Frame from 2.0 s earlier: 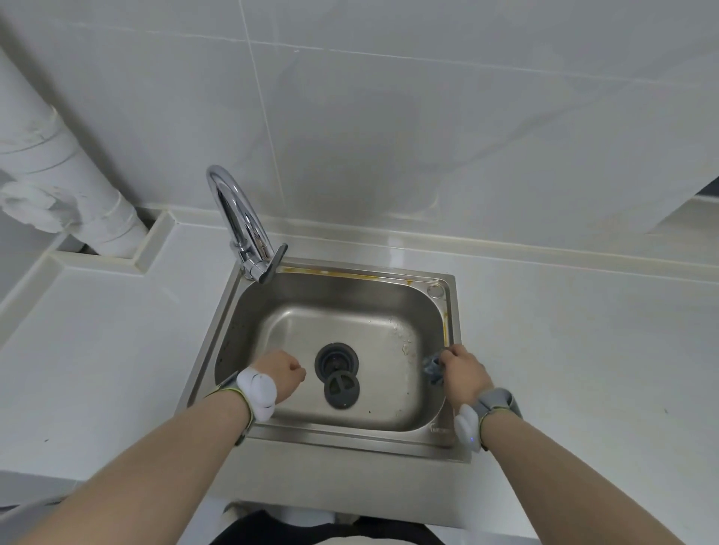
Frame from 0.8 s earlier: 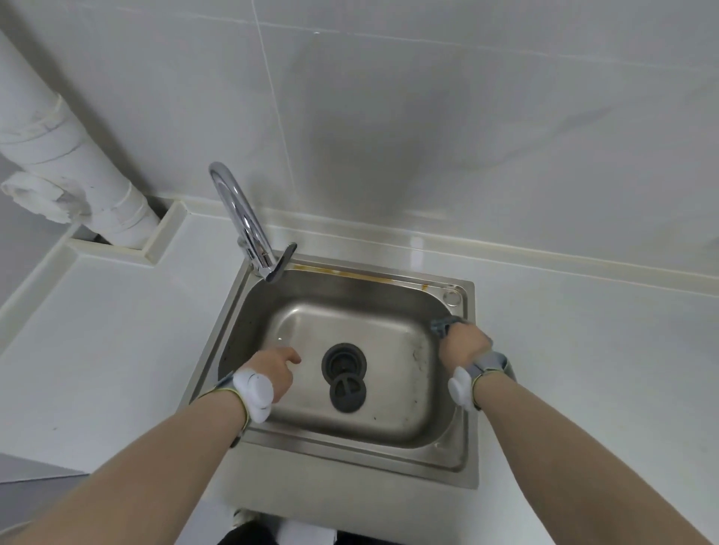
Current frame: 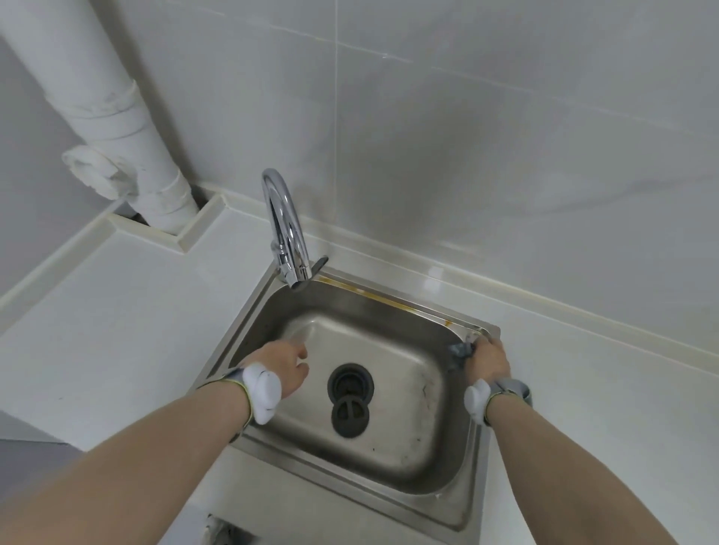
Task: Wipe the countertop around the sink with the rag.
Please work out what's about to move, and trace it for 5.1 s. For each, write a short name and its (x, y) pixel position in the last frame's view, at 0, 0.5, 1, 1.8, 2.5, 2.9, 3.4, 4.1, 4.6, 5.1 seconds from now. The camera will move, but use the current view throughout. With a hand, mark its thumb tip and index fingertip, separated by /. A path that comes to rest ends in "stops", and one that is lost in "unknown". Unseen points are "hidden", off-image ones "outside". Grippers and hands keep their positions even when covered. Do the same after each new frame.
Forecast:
blue striped rag: (461, 353) (468, 363) (403, 314) (418, 319) (460, 369) (456, 404) (454, 410) (465, 341) (448, 447) (439, 503)
left hand: (306, 359)/(303, 349) (314, 366)/(312, 359) (310, 363)/(306, 359) (317, 363)/(315, 360) (318, 362)/(315, 360) (337, 364)/(335, 363) (346, 367)/(346, 369) (333, 359)/(333, 364) (312, 416)/(313, 408) (246, 516)/(264, 494)
right hand: (475, 356)/(476, 347) (485, 366)/(483, 360) (416, 313)/(417, 315) (434, 317)/(437, 322) (481, 376)/(479, 370) (461, 422)/(468, 407) (471, 430)/(467, 415) (483, 355)/(482, 347) (462, 466)/(461, 456) (454, 540)/(452, 528)

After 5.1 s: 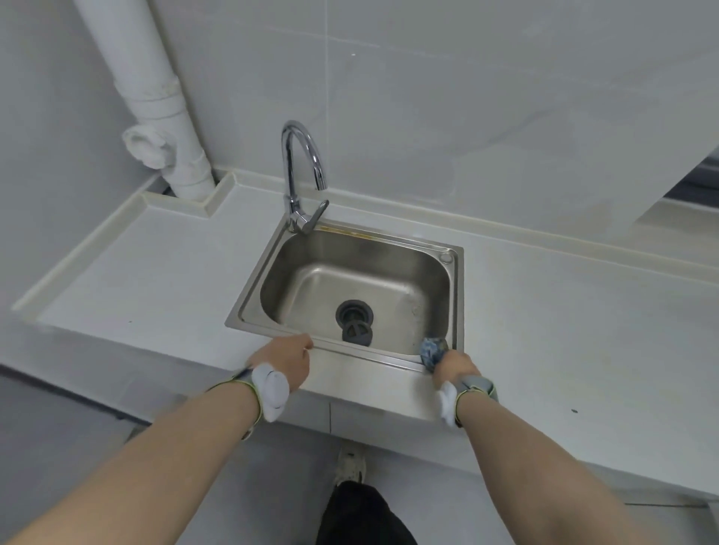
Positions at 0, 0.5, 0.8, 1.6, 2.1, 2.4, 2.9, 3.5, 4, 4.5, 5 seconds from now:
blue striped rag: (433, 352) (442, 308) (445, 259) (341, 226) (329, 226) (351, 231) (324, 222) (344, 220) (324, 217) (356, 225) (339, 220)
left hand: (303, 346)/(311, 341) (295, 298)/(296, 294) (297, 273)/(297, 270) (289, 253)/(290, 255) (277, 249)/(278, 251) (300, 252)/(299, 253) (280, 260)/(281, 261) (284, 256)/(287, 262) (276, 264)/(275, 251) (282, 243)/(283, 255) (276, 247)/(276, 250)
right hand: (446, 368)/(445, 369) (457, 315)/(458, 311) (455, 268)/(458, 265) (349, 228)/(349, 235) (338, 232)/(341, 233) (361, 233)/(364, 233) (326, 225)/(323, 229) (346, 222)/(356, 225) (329, 223)/(332, 229) (363, 228)/(365, 231) (351, 228)/(347, 222)

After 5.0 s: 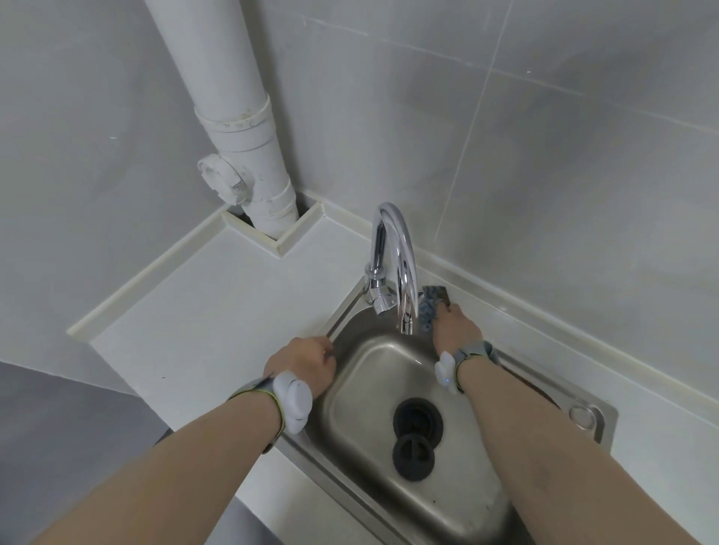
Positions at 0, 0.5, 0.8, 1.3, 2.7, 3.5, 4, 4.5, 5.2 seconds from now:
blue striped rag: (431, 305) (387, 316) (380, 315) (343, 318) (339, 319) (346, 279) (367, 259) (341, 299) (375, 381)
left hand: (329, 353)/(331, 348) (297, 327)/(302, 320) (282, 306)/(289, 301) (293, 326)/(303, 319) (278, 319)/(286, 315) (289, 333)/(299, 329) (266, 307)/(275, 308) (269, 301)/(277, 300) (357, 388)/(380, 355)
right hand: (444, 323)/(441, 309) (393, 329)/(397, 317) (377, 334)/(379, 329) (343, 320)/(346, 317) (336, 337)/(345, 313) (334, 294)/(343, 286) (348, 274)/(346, 285) (331, 306)/(346, 304) (387, 400)/(388, 388)

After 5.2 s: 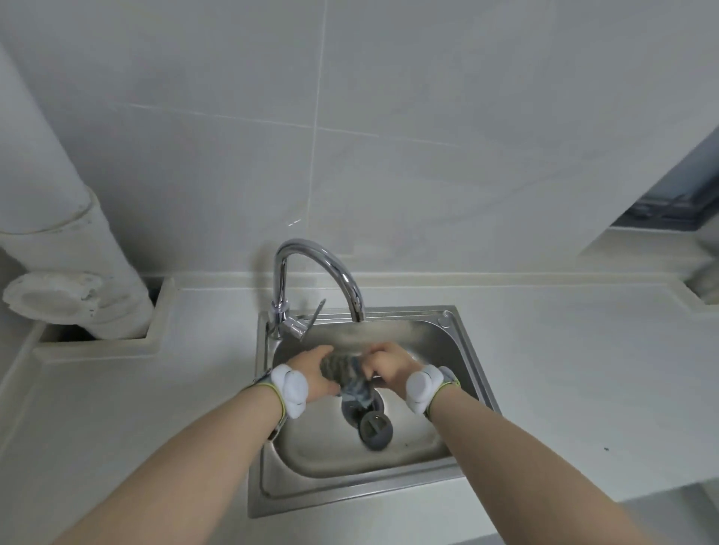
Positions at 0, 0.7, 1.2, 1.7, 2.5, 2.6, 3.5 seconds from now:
blue striped rag: (349, 374) (454, 366) (489, 359) (502, 366) (542, 389) (539, 383) (528, 385)
left hand: (342, 389)/(334, 358) (450, 388)/(444, 359) (464, 334)/(474, 358) (482, 352)/(481, 361) (528, 372)/(508, 366) (523, 369)/(511, 365) (501, 407)/(492, 386)
right hand: (369, 378)/(364, 370) (466, 363)/(455, 355) (506, 322)/(500, 350) (520, 346)/(519, 351) (570, 387)/(565, 385) (571, 372)/(570, 375) (572, 402)/(564, 398)

